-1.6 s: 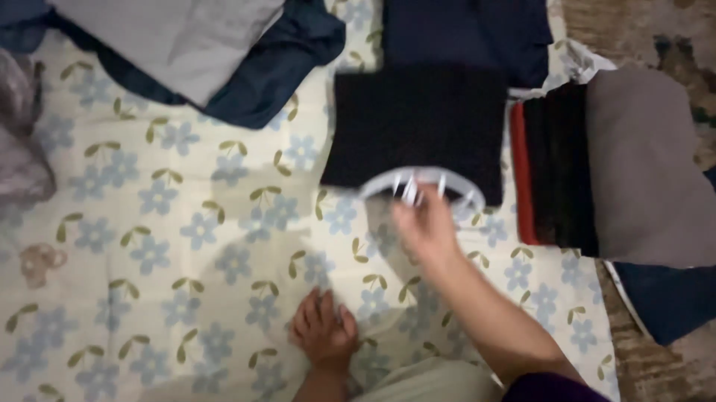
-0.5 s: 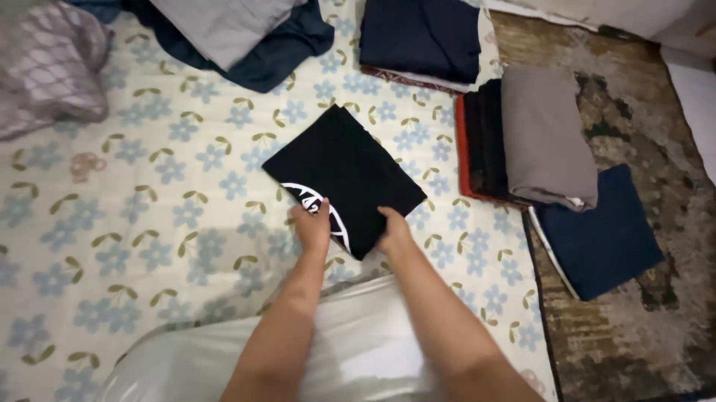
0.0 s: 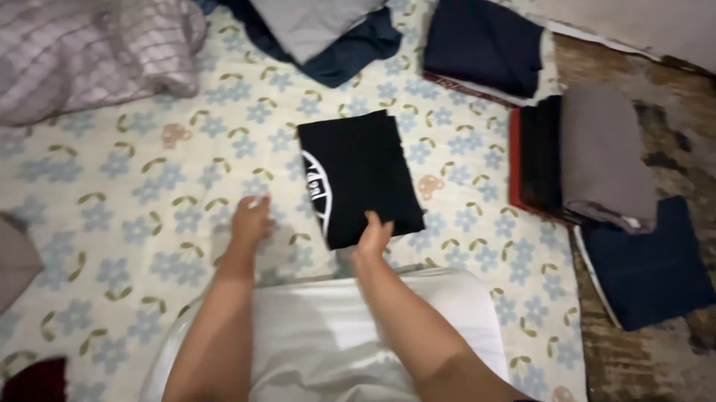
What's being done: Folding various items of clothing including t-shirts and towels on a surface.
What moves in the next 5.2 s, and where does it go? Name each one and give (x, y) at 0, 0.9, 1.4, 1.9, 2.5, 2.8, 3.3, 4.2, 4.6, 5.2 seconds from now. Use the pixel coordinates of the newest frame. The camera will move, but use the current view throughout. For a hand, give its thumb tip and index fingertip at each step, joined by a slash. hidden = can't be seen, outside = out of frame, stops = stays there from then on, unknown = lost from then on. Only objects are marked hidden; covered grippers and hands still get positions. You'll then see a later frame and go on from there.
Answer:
black t-shirt with white print: (360, 179) (352, 178) (315, 193) (311, 189) (312, 184) (304, 184) (298, 186) (293, 184) (330, 181) (318, 197)
left hand: (267, 197)/(257, 197) (351, 163)/(313, 166) (174, 226)/(176, 227) (249, 176)/(249, 189) (223, 145)/(205, 154) (224, 169)/(207, 171) (220, 240)/(213, 233) (217, 240)/(210, 232) (203, 244)/(178, 259) (166, 266)/(148, 266)
right hand: (368, 211)/(376, 210) (408, 204)/(397, 195) (406, 211)/(404, 213) (406, 210)/(405, 210) (410, 208)/(411, 213) (402, 192)/(436, 211) (323, 181)/(330, 167) (362, 148)/(364, 149) (531, 154)/(524, 159) (471, 210)/(484, 210)

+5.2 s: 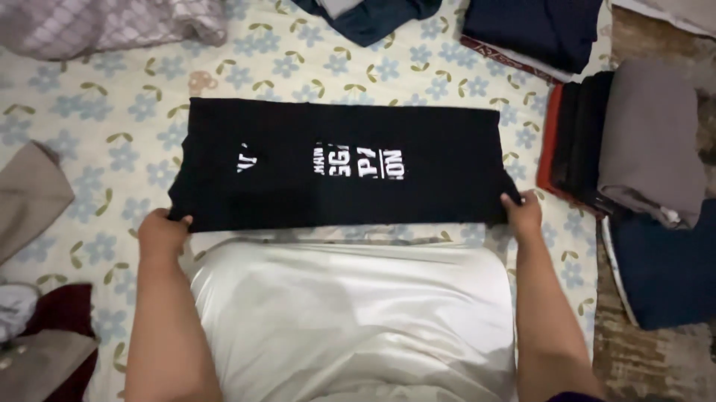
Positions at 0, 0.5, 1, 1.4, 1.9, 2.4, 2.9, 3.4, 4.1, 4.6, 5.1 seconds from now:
black t-shirt with white print: (345, 165) (343, 174) (348, 176) (349, 177) (344, 166) (354, 164) (339, 165) (297, 176) (296, 178) (304, 176) (271, 176)
left hand: (193, 219)/(176, 217) (207, 221)/(189, 212) (200, 230)/(194, 232) (205, 240)/(192, 237) (223, 186)/(209, 175) (364, 160)/(356, 155) (431, 124)/(445, 120) (326, 152)/(331, 151) (336, 159)/(329, 139) (366, 185)/(355, 162) (272, 138)/(300, 149)
right hand: (500, 195)/(514, 196) (513, 213)/(518, 213) (513, 219)/(516, 221) (512, 224)/(515, 226) (517, 254)/(500, 233) (495, 179)/(482, 162) (434, 154)/(441, 131) (338, 174)/(337, 149) (374, 177)/(380, 149) (406, 184)/(406, 174) (310, 157)/(321, 129)

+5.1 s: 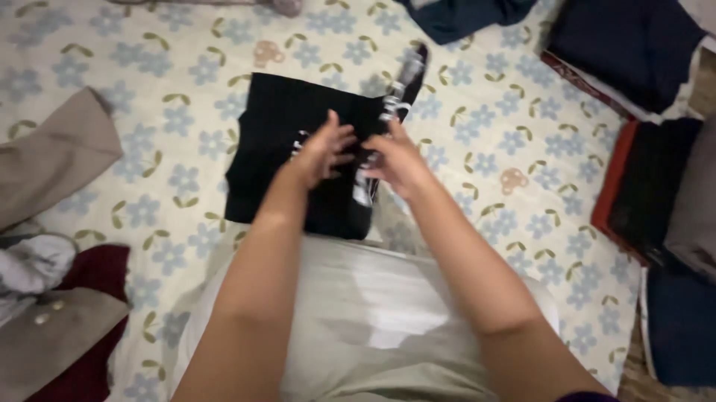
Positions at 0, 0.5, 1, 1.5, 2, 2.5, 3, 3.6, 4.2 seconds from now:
black t-shirt with white print: (319, 154) (300, 145) (300, 137) (392, 69) (393, 126) (403, 118) (549, 51) (616, 46) (615, 47)
left hand: (329, 114)/(350, 128) (258, 136)/(254, 137) (260, 120)/(234, 114) (333, 86)/(368, 79) (340, 127)/(319, 121) (318, 114)/(321, 135) (394, 172)/(382, 158) (386, 197)/(373, 185) (390, 194)/(375, 180)
right hand: (368, 144)/(381, 114) (297, 157)/(300, 129) (344, 128)/(354, 120) (371, 138)/(348, 88) (383, 178)/(381, 175) (416, 142)/(414, 141) (623, 20)/(624, 22) (622, 70)/(621, 72) (616, 60)/(601, 67)

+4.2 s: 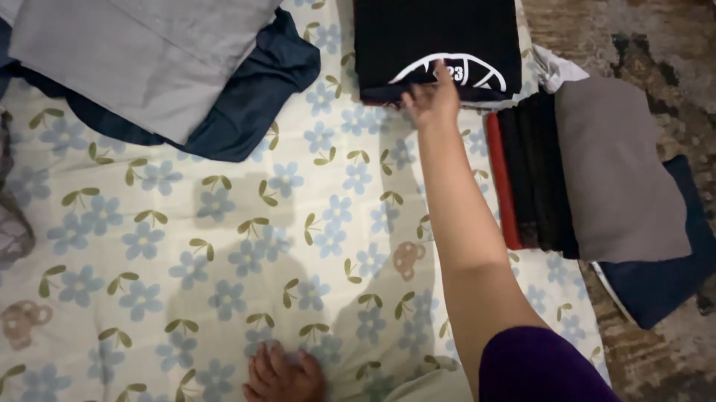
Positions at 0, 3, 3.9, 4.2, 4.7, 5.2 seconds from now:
black t-shirt with white print: (436, 47) (446, 61) (452, 44) stops
light grey button-up shirt: (143, 56) (143, 56) (143, 56) (155, 82) outside hidden
left hand: (298, 349)/(275, 344) (304, 356)/(281, 352) (308, 353)/(281, 348) (312, 349)/(284, 342) (313, 347)/(283, 339) (275, 324)/(272, 313)
right hand: (445, 62)/(435, 69) (443, 55)/(450, 36) (501, 50)/(514, 43) (270, 49)/(267, 44) (256, 92)/(256, 43) outside/(236, 356)

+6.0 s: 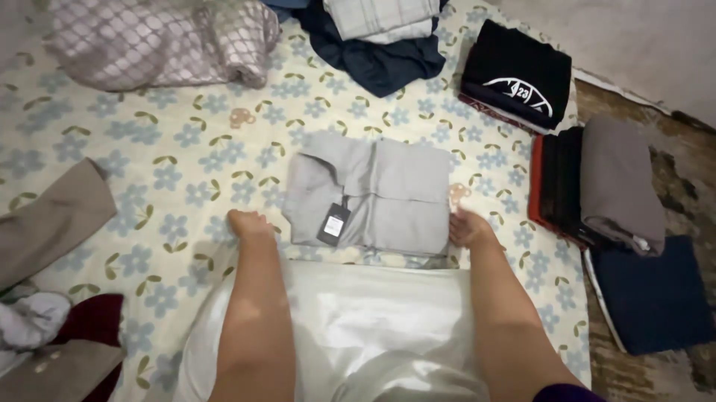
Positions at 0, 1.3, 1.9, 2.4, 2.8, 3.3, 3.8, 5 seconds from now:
light grey button-up shirt: (369, 195) (446, 56) (364, 165) (370, 168) (374, 168) (373, 173) (375, 166) (363, 164)
left hand: (233, 203)/(253, 199) (253, 179)/(260, 181) (317, 195)/(303, 194) (319, 182)/(309, 170) (322, 168)/(318, 164) (320, 182)/(313, 170) (324, 154)/(318, 153) unknown
right hand: (458, 194)/(448, 195) (474, 82)/(450, 51) (406, 207)/(419, 197) (416, 207)/(423, 197) (431, 193)/(426, 192) (415, 190)/(412, 190) (421, 169)/(425, 175) unknown

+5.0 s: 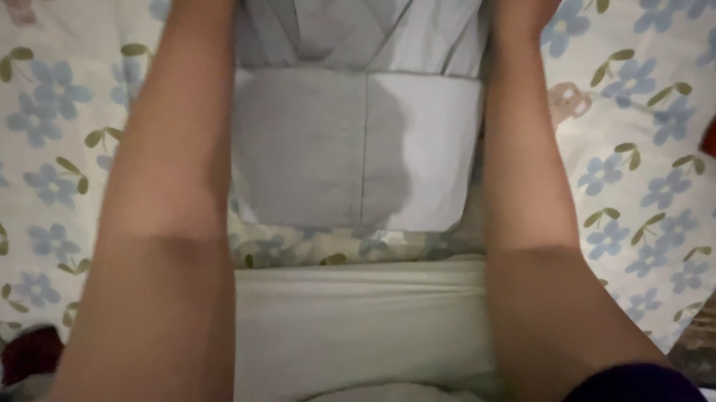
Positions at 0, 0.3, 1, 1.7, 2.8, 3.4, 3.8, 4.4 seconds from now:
light grey button-up shirt: (351, 93) (346, 90) (353, 89) (355, 112) (342, 163) (348, 184) stops

